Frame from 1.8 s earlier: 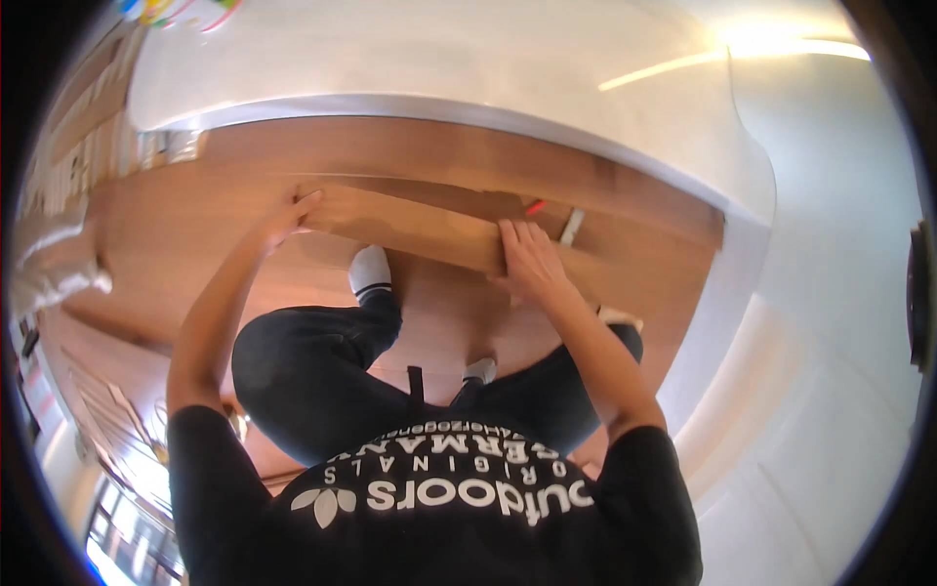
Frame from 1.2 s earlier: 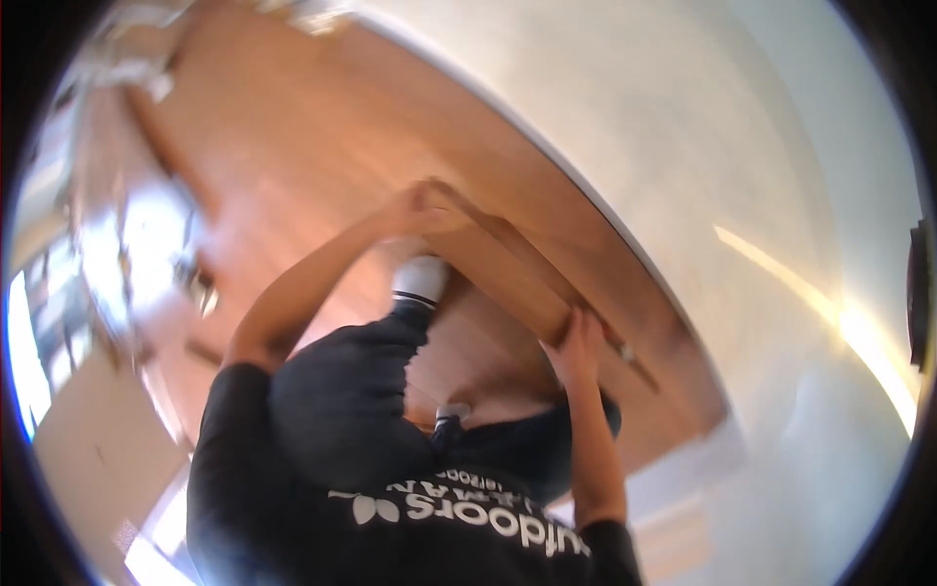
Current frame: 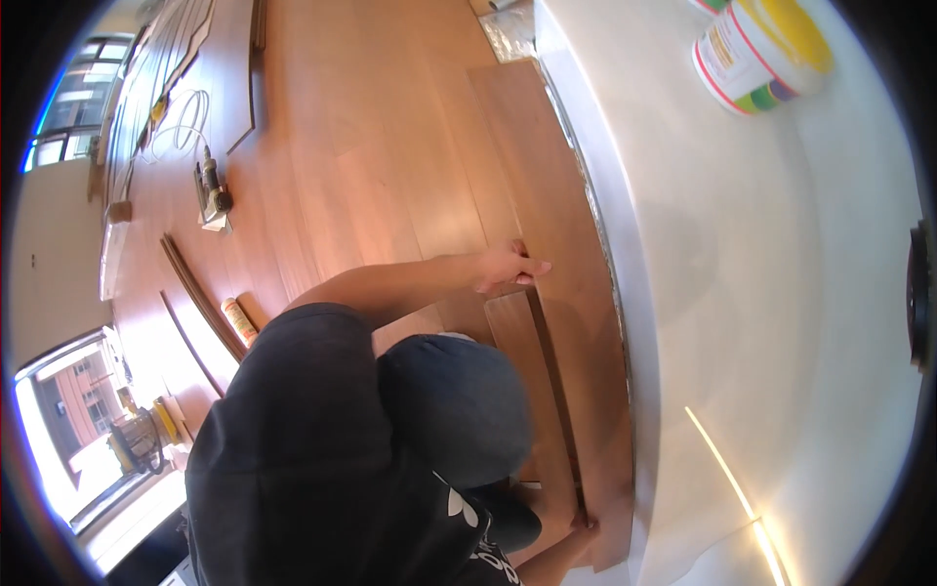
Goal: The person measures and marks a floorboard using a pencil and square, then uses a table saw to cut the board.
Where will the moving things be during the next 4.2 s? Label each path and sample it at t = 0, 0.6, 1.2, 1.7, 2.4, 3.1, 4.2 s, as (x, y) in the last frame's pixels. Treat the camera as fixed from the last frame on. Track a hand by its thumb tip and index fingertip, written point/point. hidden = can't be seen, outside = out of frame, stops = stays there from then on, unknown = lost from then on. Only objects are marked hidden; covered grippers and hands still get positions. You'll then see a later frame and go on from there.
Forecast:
short wooden floorboard: (540, 403) (540, 403) (540, 403) (540, 403) (540, 403) (540, 403) (557, 505)
long wooden floorboard: (575, 278) (547, 196) (580, 243) (575, 301) (543, 237) (542, 184) (546, 225)
red pencil: (577, 468) (577, 468) (577, 468) (577, 468) (577, 468) (582, 463) (549, 515)
left hand: (546, 265)/(545, 269) (509, 154)/(522, 150) (465, 81)/(480, 88) (466, 79)/(482, 86) (489, 110)/(500, 114) (507, 128)/(508, 130) (500, 111)/(485, 129)
right hand: (604, 517)/(596, 510) (596, 477)/(595, 450) (567, 375)/(568, 367) (562, 342)/(560, 332) (546, 452)/(562, 450) (592, 477)/(600, 467) (547, 514)/(574, 501)

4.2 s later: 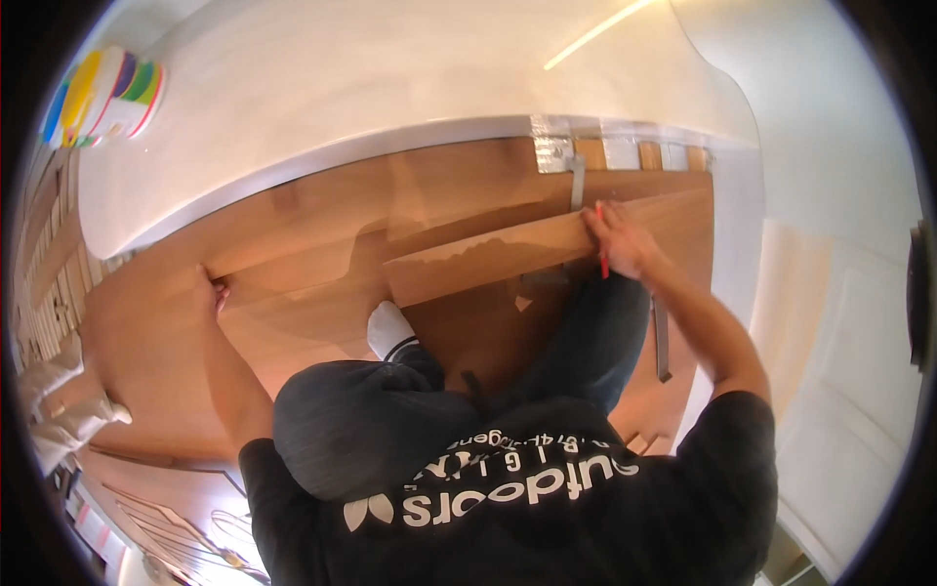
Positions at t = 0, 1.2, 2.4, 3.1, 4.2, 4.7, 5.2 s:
short wooden floorboard: (549, 242) (616, 177) (597, 176) (601, 167) (597, 176) (590, 168) (587, 168)
long wooden floorboard: (300, 220) (315, 223) (275, 219) (265, 207) (275, 229) (283, 228) (335, 188)
red pencil: (602, 242) (647, 196) (574, 219) (582, 187) (573, 179) (542, 255) (481, 216)
left hand: (200, 264)/(217, 275) (337, 334)/(328, 321) (284, 230)/(288, 225) (257, 232)/(270, 225) (205, 271)/(213, 267) (210, 269)/(221, 273) (481, 166)/(473, 149)
right hand: (604, 243)/(589, 208) (619, 188)/(623, 161) (580, 200)/(574, 181) (590, 190)/(575, 144) (574, 186)/(561, 151) (567, 259)/(555, 232) (651, 187)/(642, 149)

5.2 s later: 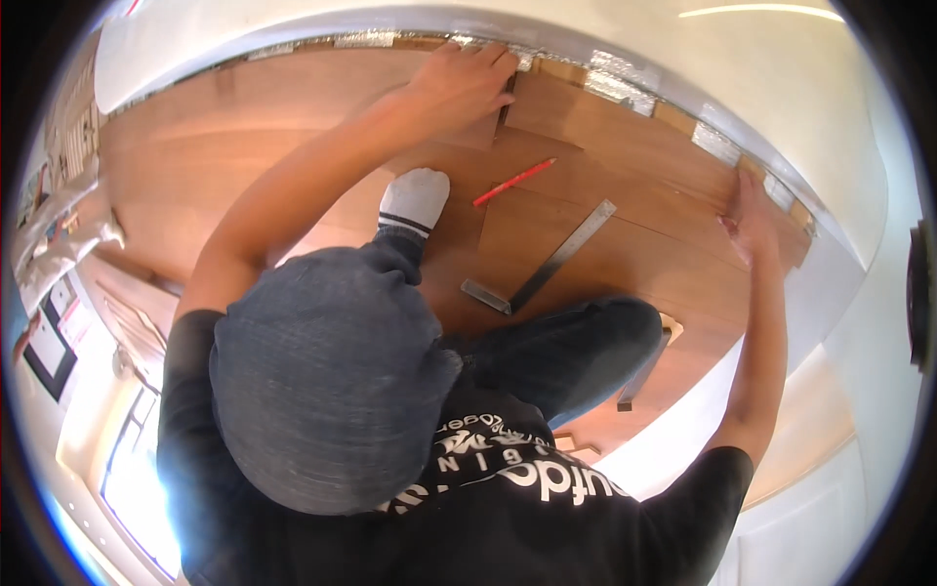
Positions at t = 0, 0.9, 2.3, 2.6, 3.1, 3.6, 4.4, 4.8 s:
short wooden floorboard: (666, 152) (661, 131) (680, 137) (697, 146) (701, 144) (666, 131) (665, 150) (665, 150)
long wooden floorboard: (278, 91) (276, 99) (307, 85) (312, 77) (288, 83) (255, 93) (259, 104) (255, 118)
left hand: (513, 93)/(511, 68) (516, 71)/(509, 48) (505, 65)/(506, 45) (493, 69)/(488, 45) (500, 53)/(478, 51) (514, 69)/(494, 58) (236, 133)/(243, 135) (205, 132)/(223, 116)
right hand: (727, 220)/(742, 172) (745, 187)/(757, 155) (716, 177)/(746, 153) (717, 169)/(755, 167) (717, 147)/(757, 160) (698, 160)/(737, 161) (521, 90)/(530, 88) (490, 119)/(525, 113)

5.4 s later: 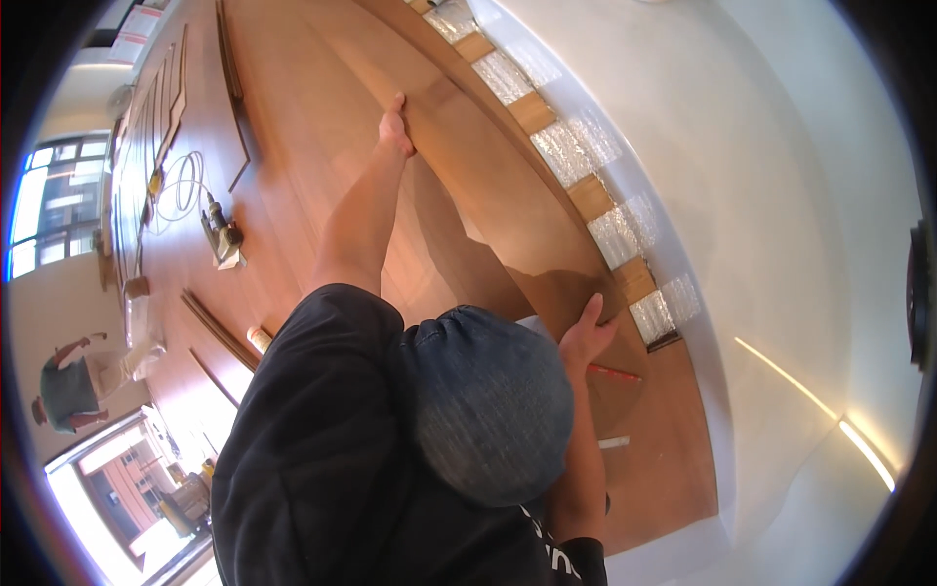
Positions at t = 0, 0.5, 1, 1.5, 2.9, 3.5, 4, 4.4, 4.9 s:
short wooden floorboard: (685, 439) (685, 439) (685, 439) (690, 412) (703, 439) (706, 451) (703, 450) stops
long wooden floorboard: (461, 154) (469, 148) (493, 152) stops
left hand: (402, 93)/(421, 95) (464, 165)/(462, 191) (596, 243)/(586, 238) (663, 333)/(639, 322) (641, 327)/(645, 315) (650, 314)/(653, 308) (649, 302)/(638, 300) (654, 308)/(644, 307) (647, 299)/(638, 299)
right hand: (598, 294)/(607, 291) (592, 278)/(599, 280) (656, 402)/(652, 409) (693, 402)/(700, 407) (676, 426)/(672, 431) (687, 441)/(677, 435) (688, 441)/(672, 438) (686, 441)/(668, 439) (679, 438)/(665, 438)

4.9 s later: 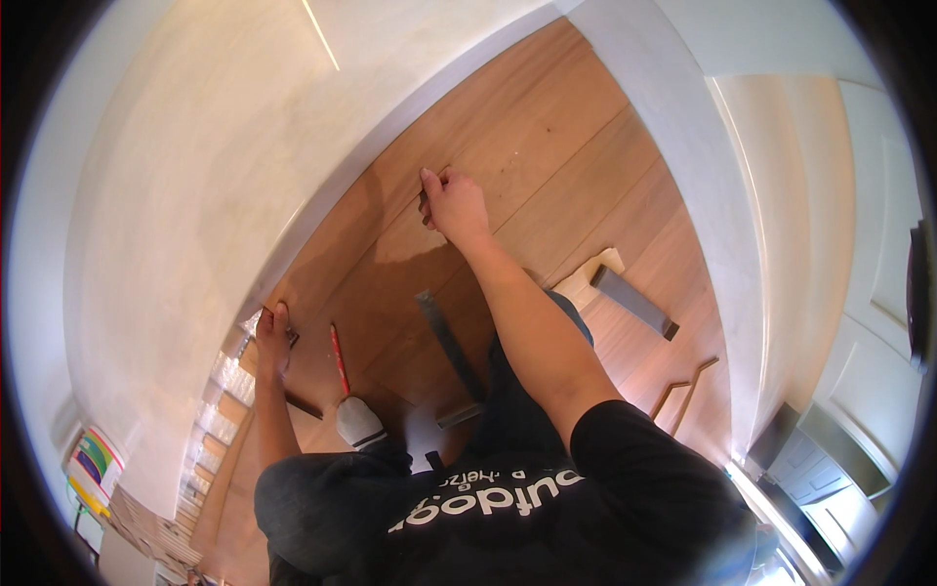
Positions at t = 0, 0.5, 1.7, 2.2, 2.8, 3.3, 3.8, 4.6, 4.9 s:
short wooden floorboard: (400, 161) (365, 194) (359, 207) (362, 194) (352, 203) (382, 182) (374, 185) (377, 193) (390, 175)
red pencil: (338, 359) (338, 359) (338, 359) (338, 359) (329, 368) (408, 354) (519, 304) (446, 311) (462, 292)
metal try square: (449, 350) (449, 350) (449, 350) (449, 350) (449, 350) (449, 350) (449, 350) (466, 338) (487, 323)
left hand: (274, 306)/(281, 308) (290, 292)/(292, 293) (302, 298)/(298, 300) (308, 296)/(297, 292) (298, 299)/(293, 295) (291, 290)/(281, 284) (288, 295)/(280, 299) (292, 297)/(283, 308) (292, 289)/(286, 298)
right hand: (421, 172)/(428, 196) (431, 159)/(440, 178) (434, 154)/(442, 173) (442, 146)/(451, 165) (337, 363)/(330, 358) (452, 369)/(436, 356) (533, 315)/(537, 302) (461, 319)/(469, 305) (471, 306)/(490, 290)

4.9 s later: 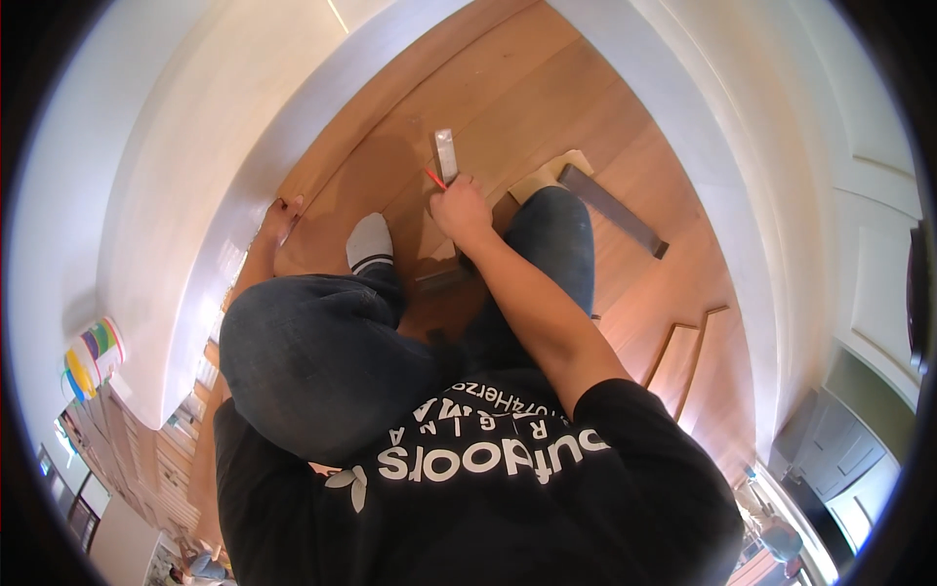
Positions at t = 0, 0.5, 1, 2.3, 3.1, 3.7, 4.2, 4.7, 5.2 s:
short wooden floorboard: (384, 97) (393, 89) (390, 104) (392, 89) (406, 94) (410, 85) (409, 82) (426, 75) (425, 73)
red pencil: (438, 182) (601, 68) (565, 86) (460, 65) (446, 74) outside (520, 4) (541, 4) outside
metal try square: (455, 202) (619, 102) (560, 113) hidden (561, 71) stops
left hand: (304, 195)/(299, 207) (305, 195)/(302, 204) (316, 204)/(311, 215) (295, 209)/(291, 222) (279, 247)/(266, 258) (279, 255)/(267, 264) (283, 243)/(270, 252) (288, 231)/(275, 231) (289, 223)/(279, 226)
right hand: (444, 192)/(464, 183) (600, 81)/(610, 73) (571, 89)/(569, 62) (479, 63)/(472, 34) (470, 76)/(466, 52) (511, 8)/(510, 0) (519, 10)/(515, 5) (531, 10)/outside (525, 5)/outside

